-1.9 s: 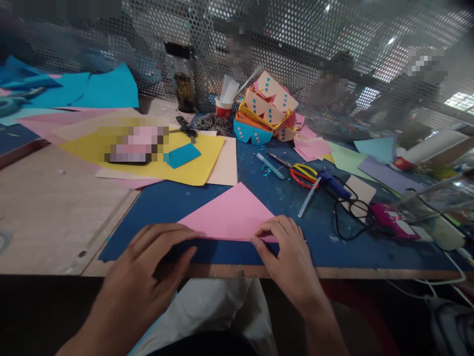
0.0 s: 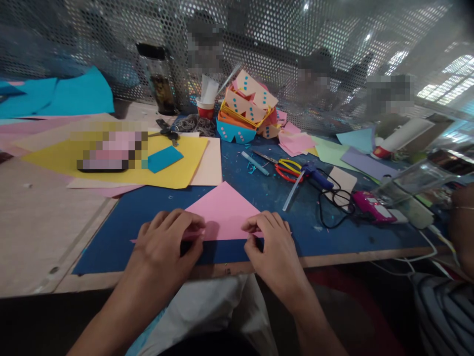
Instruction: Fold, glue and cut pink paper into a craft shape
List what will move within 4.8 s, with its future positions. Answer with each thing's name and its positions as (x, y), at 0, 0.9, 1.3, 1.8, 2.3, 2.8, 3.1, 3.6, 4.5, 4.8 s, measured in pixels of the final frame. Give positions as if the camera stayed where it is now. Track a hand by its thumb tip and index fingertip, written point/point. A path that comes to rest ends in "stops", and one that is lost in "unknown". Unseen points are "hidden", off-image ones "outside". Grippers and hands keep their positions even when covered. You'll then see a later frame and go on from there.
left hand: (197, 232)/(202, 228) (174, 232)/(178, 226) (176, 233)/(177, 224) (165, 234)/(168, 225) (153, 235)/(164, 225) (139, 238)/(160, 224) (128, 234)/(148, 222) (197, 244)/(213, 236) (207, 236)/(207, 241) (205, 235)/(203, 243)
right hand: (256, 237)/(244, 231) (289, 236)/(279, 229) (288, 236)/(279, 230) (288, 237)/(279, 230) (289, 237)/(279, 229) (293, 237)/(280, 229) (300, 232)/(290, 228) (244, 241)/(241, 241) (245, 235)/(245, 241) (241, 240)/(240, 241)

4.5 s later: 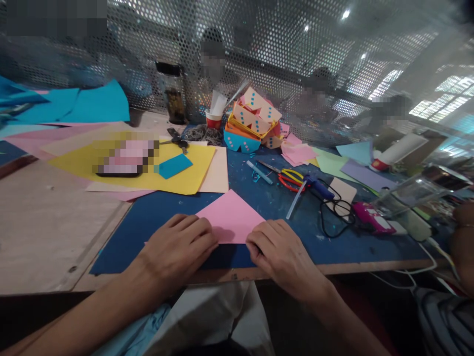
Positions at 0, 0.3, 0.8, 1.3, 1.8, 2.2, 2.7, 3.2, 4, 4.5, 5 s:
left hand: (216, 240)/(214, 245) (214, 240)/(211, 248) (214, 237)/(210, 239) (213, 237)/(205, 239) (211, 236)/(203, 238) (212, 234)/(213, 240) (207, 237)/(221, 242) (206, 238)/(221, 242) (204, 246)/(227, 245) (211, 251)/(228, 246) (229, 271)/(232, 244)
right hand: (251, 241)/(250, 247) (247, 246)/(246, 247) (246, 240)/(247, 245) (246, 241)/(254, 243) (247, 238)/(258, 244) (254, 238)/(262, 244) (259, 238)/(267, 243) (268, 237)/(276, 243) (272, 234)/(280, 243) (273, 233)/(280, 241) (277, 235)/(279, 236)

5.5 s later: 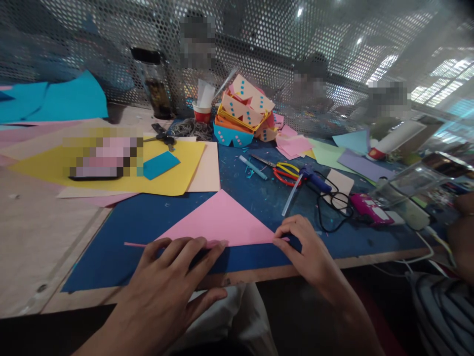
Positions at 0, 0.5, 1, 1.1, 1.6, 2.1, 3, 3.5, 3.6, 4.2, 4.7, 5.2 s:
left hand: (226, 285)/(224, 245) (225, 284)/(226, 246) (223, 283)/(226, 247) (222, 282)/(225, 247) (220, 283)/(225, 246) (213, 278)/(223, 246) stops
right hand: (277, 236)/(276, 239) (277, 237)/(277, 241) (273, 245)/(268, 240) (254, 258)/(245, 248) (237, 259)/(230, 245) (247, 257)/(238, 246) (255, 254)/(248, 243) (262, 256)/(255, 243) (264, 255)/(255, 243) (272, 255)/(264, 242) (278, 255)/(272, 239) (280, 254)/(275, 244)

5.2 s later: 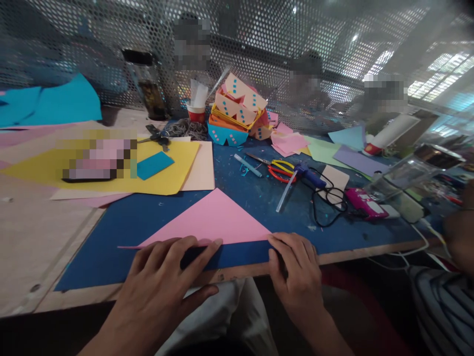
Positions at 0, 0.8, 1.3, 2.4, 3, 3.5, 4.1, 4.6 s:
left hand: (207, 275)/(216, 241) (210, 270)/(215, 244) (210, 283)/(208, 248) (190, 287)/(196, 252) (164, 244)/(171, 242) (172, 241)/(157, 248) (165, 244)/(178, 245) (189, 242)/(180, 246)
right hand: (274, 249)/(269, 240) (224, 271)/(217, 250) (221, 261)/(216, 248) stops

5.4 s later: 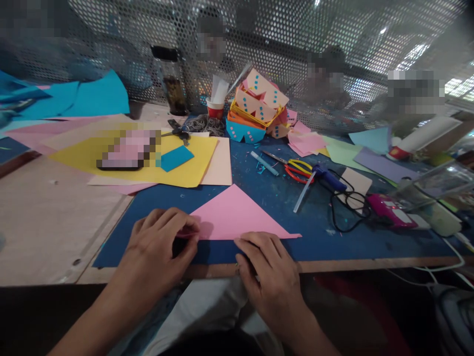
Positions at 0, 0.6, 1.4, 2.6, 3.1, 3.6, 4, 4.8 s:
left hand: (194, 233)/(195, 232) (184, 234)/(191, 232) (161, 234)/(172, 229) (197, 242)/(207, 234) (200, 234)/(201, 237) (202, 232)/(201, 234) (201, 227)/(192, 232) (189, 232)/(185, 234)
right hand: (242, 255)/(235, 243) (242, 254)/(235, 242) (242, 255)/(235, 242) (240, 240)/(234, 241) (242, 239)/(237, 242) (239, 237)/(240, 239) (239, 232)/(252, 238) (266, 231)/(273, 240)

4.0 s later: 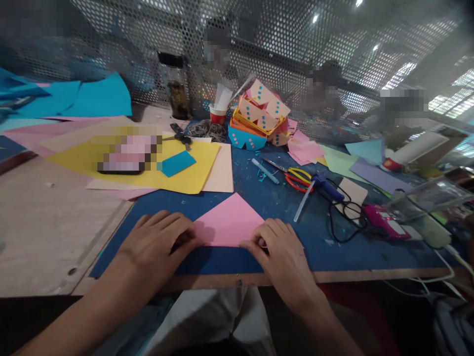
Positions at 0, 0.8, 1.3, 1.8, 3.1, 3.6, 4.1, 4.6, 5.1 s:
left hand: (204, 236)/(193, 240) (192, 242)/(186, 242) (190, 238)/(183, 239) (188, 234)/(178, 236) (175, 260)/(194, 245) (217, 303)/(207, 246) (230, 294)/(222, 246) (223, 282)/(229, 244) (225, 282)/(232, 245)
right hand: (241, 240)/(254, 247) (267, 240)/(274, 249) (271, 239)/(280, 247) (278, 239)/(284, 245) (281, 238)/(284, 240) (282, 238)/(283, 240) (282, 238)/(282, 240) (286, 237)/(282, 239) (256, 272)/(245, 252)

